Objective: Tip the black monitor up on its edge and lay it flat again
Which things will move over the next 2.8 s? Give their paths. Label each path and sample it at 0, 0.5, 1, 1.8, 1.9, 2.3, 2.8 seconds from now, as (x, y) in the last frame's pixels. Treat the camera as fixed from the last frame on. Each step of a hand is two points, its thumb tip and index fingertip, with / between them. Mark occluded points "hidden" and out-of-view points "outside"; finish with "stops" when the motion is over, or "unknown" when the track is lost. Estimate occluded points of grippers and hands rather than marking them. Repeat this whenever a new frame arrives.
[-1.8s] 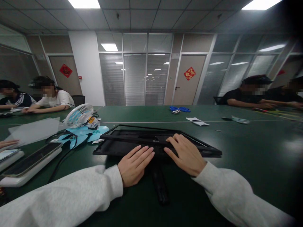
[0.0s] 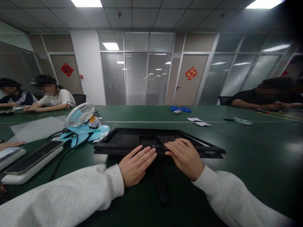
right hand: (167, 151)/(164, 146) (168, 150)/(165, 144) (169, 146)/(166, 142) (167, 150)/(164, 145) (167, 151)/(164, 145) (167, 153)/(165, 148) (165, 159)/(156, 148)

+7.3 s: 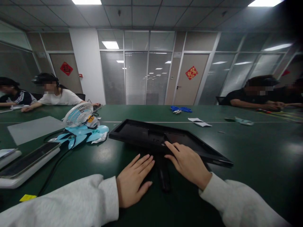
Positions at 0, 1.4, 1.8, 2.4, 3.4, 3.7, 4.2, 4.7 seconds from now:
black monitor body with stand: (163, 140) (213, 146) (213, 146) (213, 146) (218, 144) (220, 145) (207, 143) (168, 142)
black monitor bezel frame: (163, 139) (217, 140) hidden hidden (221, 139) (223, 140) (209, 138) (167, 135)
left hand: (150, 182)/(156, 161) (145, 186)/(148, 167) (145, 186)/(148, 167) (147, 186)/(149, 167) (148, 188)/(150, 167) (148, 188)/(150, 168) (149, 188)/(150, 167) (150, 194)/(158, 170)
right hand: (168, 155)/(166, 144) (215, 145)/(224, 151) unknown

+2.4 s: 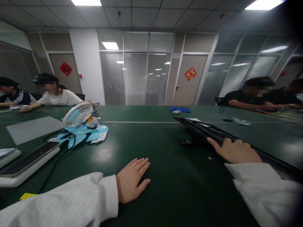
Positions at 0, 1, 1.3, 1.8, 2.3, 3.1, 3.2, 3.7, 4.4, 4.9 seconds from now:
black monitor body with stand: (219, 139) (221, 139) (223, 140) (210, 138) (171, 137) (154, 145) stops
black monitor bezel frame: hidden (223, 135) (224, 136) (210, 134) (170, 131) (152, 141) stops
left hand: (150, 182)/(152, 163) (152, 183)/(153, 163) (152, 184)/(153, 164) (152, 183)/(153, 163) (155, 188)/(162, 165) outside/(172, 190) outside/(172, 189) outside/(168, 191) outside/(169, 184) (159, 188)/(162, 159)

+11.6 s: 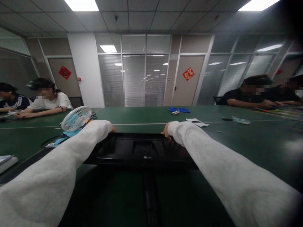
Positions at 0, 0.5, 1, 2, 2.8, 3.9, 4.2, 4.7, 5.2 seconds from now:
black monitor body with stand: hidden (142, 150) (142, 150) (143, 151) (144, 152) (207, 139) (212, 140) stops
black monitor bezel frame: hidden (142, 150) (142, 150) (143, 151) (144, 152) (207, 137) (213, 139) (213, 137) (216, 137)

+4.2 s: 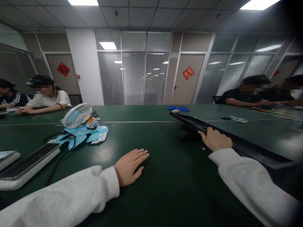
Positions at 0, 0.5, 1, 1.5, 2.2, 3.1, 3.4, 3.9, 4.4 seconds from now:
black monitor body with stand: (215, 134) (215, 134) (215, 136) (215, 136) (212, 136) (151, 138) (148, 144) stops
black monitor bezel frame: (216, 132) (217, 132) (220, 132) (218, 132) (214, 132) (153, 132) (150, 139) (151, 140) (153, 140)
left hand: (143, 168)/(151, 155) (142, 169)/(147, 155) (141, 169)/(147, 157) (142, 170)/(147, 157) (144, 171)/(149, 159) (150, 191)/(161, 168) (150, 210)/(161, 174) (148, 181)/(157, 162) (147, 177)/(155, 160)
right hand: (201, 130)/(208, 133) (207, 130)/(217, 137) (214, 131)/(225, 139) (208, 131)/(211, 132) (201, 137)/(200, 135) (164, 156)/(156, 149) (165, 159)/(156, 155) (166, 155)/(161, 142) (168, 151)/(166, 144)

